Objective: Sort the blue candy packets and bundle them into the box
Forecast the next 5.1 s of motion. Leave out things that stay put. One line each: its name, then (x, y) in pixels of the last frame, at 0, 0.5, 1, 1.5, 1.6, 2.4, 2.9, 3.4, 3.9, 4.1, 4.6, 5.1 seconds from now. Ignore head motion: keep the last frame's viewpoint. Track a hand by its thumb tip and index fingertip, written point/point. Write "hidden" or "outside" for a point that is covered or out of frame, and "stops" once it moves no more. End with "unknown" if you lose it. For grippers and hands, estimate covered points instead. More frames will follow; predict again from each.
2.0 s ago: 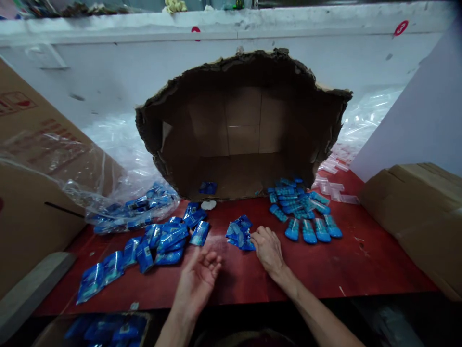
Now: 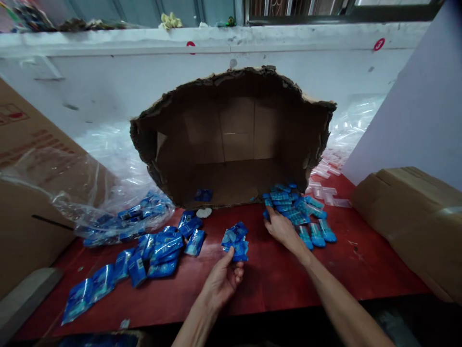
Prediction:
dark blue wrapper sleeve: (238, 252) (240, 254) (240, 256) (241, 255) (241, 258) (238, 260) (242, 266) (244, 266) (244, 266) (234, 266) hidden hidden
light blue candy container: (267, 216) (263, 241) (260, 251) (261, 254) (260, 259) (249, 266) (251, 273) (253, 274) (253, 273) (241, 270) hidden hidden
left hand: (235, 248)/(237, 256) (236, 251)/(239, 259) (236, 252)/(241, 261) (236, 250)/(239, 259) (237, 251)/(240, 256) (243, 261)/(245, 256) (247, 265)/(252, 268) (250, 263)/(257, 262) (252, 267)/(259, 266) (236, 263)/(242, 258) (214, 257)/(220, 254) (239, 253)/(239, 254)
right hand: (267, 221)/(265, 210) (267, 241)/(265, 224) (264, 257)/(265, 237) (265, 263)/(270, 244) (262, 268)/(268, 249) (254, 277)/(251, 242) (256, 287)/(248, 244) (257, 289)/(247, 248) (255, 289)/(245, 255) (251, 292)/(243, 254) (238, 230)/(238, 225) (240, 229)/(237, 226)

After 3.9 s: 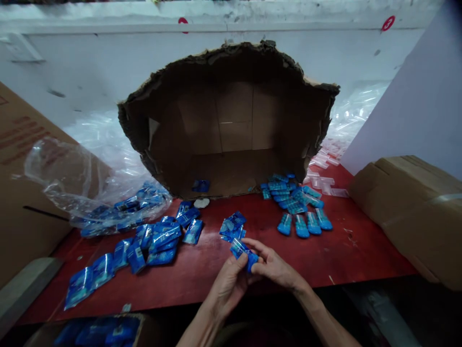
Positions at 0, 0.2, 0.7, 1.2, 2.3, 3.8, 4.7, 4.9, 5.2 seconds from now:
dark blue wrapper sleeve: (241, 253) (231, 253) hidden hidden hidden hidden hidden hidden hidden
light blue candy container: (249, 259) (238, 257) hidden hidden hidden hidden hidden hidden hidden
dark blue wrapper sleeve: hidden hidden (235, 237) (233, 237) (237, 237) (247, 232) (242, 233) (242, 234) (241, 237)
light blue candy container: (285, 224) (285, 224) (285, 224) (285, 224) (285, 224) (285, 224) (269, 227) (263, 230) (262, 231)
left hand: (248, 254)/(255, 253) (233, 250)/(239, 245) (211, 245)/(217, 242) (236, 241)/(236, 242) (238, 232)/(239, 238) (250, 234)/(252, 238) (239, 236)/(240, 242) stops
right hand: (251, 274)/(242, 243) (247, 276)/(239, 242) (235, 219)/(235, 214) (237, 218)/(235, 216) (239, 232)/(241, 226) (253, 228)/(253, 238) (280, 218)/(275, 212) (272, 224)/(267, 218) (271, 226)/(268, 219)

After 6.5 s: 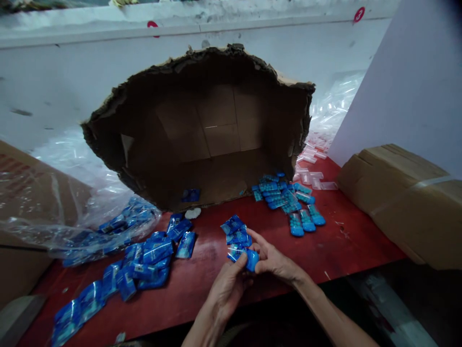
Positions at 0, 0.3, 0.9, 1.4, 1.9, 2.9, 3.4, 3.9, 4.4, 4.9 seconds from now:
dark blue wrapper sleeve: (240, 255) (239, 256) (240, 259) (242, 261) (244, 263) (242, 260) (241, 259) (242, 261) (240, 261) (156, 255)
light blue candy container: (250, 260) (248, 262) (248, 264) (250, 265) (251, 268) (248, 264) (246, 262) (246, 263) (245, 264) (156, 255)
left hand: (245, 253)/(252, 252) (246, 255)/(251, 251) (247, 259)/(252, 250) (249, 260)/(255, 252) (249, 261)/(255, 255) (246, 261)/(250, 257) (249, 260)/(253, 249) (247, 264)/(253, 252) (244, 269)/(246, 259) (153, 265)/(158, 259)
right hand: (253, 272)/(247, 230) (254, 279)/(244, 232) (254, 279)/(245, 234) (254, 283)/(244, 236) (259, 280)/(246, 239) (252, 271)/(248, 244) (252, 273)/(249, 242) (252, 276)/(249, 243) (248, 272)/(248, 246) (244, 235)/(242, 230)

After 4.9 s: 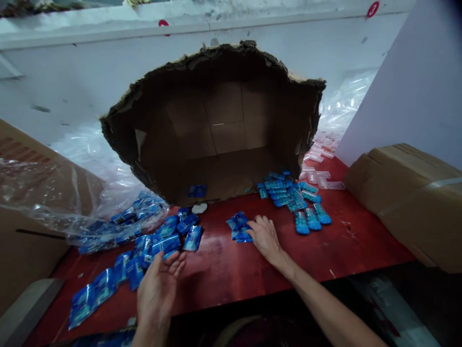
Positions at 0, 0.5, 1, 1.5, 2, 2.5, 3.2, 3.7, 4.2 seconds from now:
dark blue wrapper sleeve: (243, 235) (242, 236) (240, 236) (241, 237) (244, 236) (241, 244) (240, 248) stops
light blue candy container: (301, 223) (301, 223) (301, 223) (301, 223) (301, 223) (284, 226) (259, 250) (262, 255) (256, 251)
left hand: (163, 254)/(168, 249) (240, 245)/(240, 247) (242, 239)/(243, 241) (245, 238)/(244, 243) (251, 236)/(252, 241) (238, 245)/(239, 251) (238, 246)/(240, 253) (243, 248)/(247, 252) (248, 251)/(250, 246)
right hand: (250, 230)/(248, 226) (249, 228)/(248, 230) (246, 239)/(244, 233) (243, 237)/(242, 239) (251, 235)/(249, 243) (284, 233)/(280, 224) (264, 257)/(255, 234) (264, 262)/(255, 237) (260, 257)/(253, 240)

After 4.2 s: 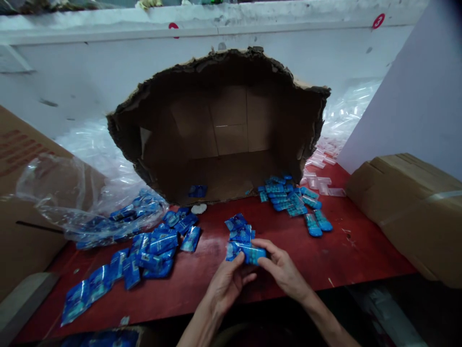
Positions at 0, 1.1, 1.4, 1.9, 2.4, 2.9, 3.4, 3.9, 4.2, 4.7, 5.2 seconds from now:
dark blue wrapper sleeve: (239, 253) (246, 260) (243, 258) hidden hidden hidden hidden hidden hidden hidden hidden
light blue candy container: (253, 254) (254, 267) (249, 262) hidden hidden hidden hidden hidden hidden hidden hidden
dark blue wrapper sleeve: hidden hidden hidden (241, 238) (240, 241) (238, 243) (241, 244) (244, 239) (248, 248) (244, 251) (243, 251)
light blue candy container: (313, 226) (313, 226) (313, 226) (313, 226) (313, 226) (313, 226) (313, 226) (313, 226) (302, 228) (282, 232) (264, 253)
left hand: (246, 254)/(248, 249) (252, 265)/(256, 262) (252, 260)/(257, 256) (179, 247)/(190, 239) (236, 248)/(238, 250) (240, 248)/(243, 247) (245, 247)/(246, 251) (251, 243)/(252, 247) (248, 247)/(247, 252) (241, 250)/(241, 256) (237, 247)/(241, 256)
right hand: (258, 261)/(251, 243) (259, 269)/(253, 240) (256, 263)/(251, 244) (248, 236)/(244, 234) (250, 231)/(248, 235) (250, 252)/(247, 255) (247, 244)/(250, 251) (253, 240)/(252, 248) (291, 227)/(294, 223) (282, 238)/(280, 227) (264, 261)/(255, 246)

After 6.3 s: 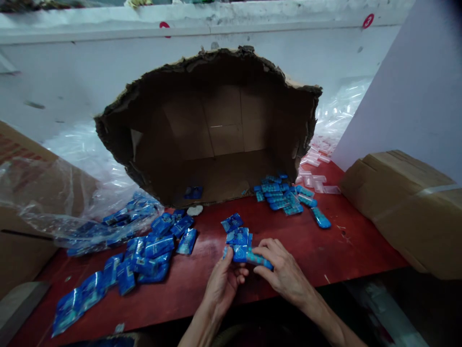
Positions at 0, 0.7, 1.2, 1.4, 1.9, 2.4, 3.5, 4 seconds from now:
dark blue wrapper sleeve: (238, 254) (237, 253) (243, 256) (244, 256) (244, 258) (216, 262) (221, 267) (160, 247)
light blue candy container: (258, 259) (249, 259) (252, 263) (253, 263) (252, 264) (222, 266) (224, 273) (160, 247)
left hand: (233, 249)/(240, 257) (238, 250)/(244, 252) (246, 257)/(255, 257) (249, 257)/(258, 258) (251, 261)/(262, 264) (223, 262)/(229, 266) (222, 264)/(223, 255) (174, 251)/(155, 246)
right hand: (259, 268)/(251, 255) (252, 264)/(245, 242) (258, 271)/(248, 238) (260, 268)/(249, 239) (261, 268)/(249, 242) (236, 257)/(232, 243) (231, 256)/(227, 245) (245, 234)/(244, 237)

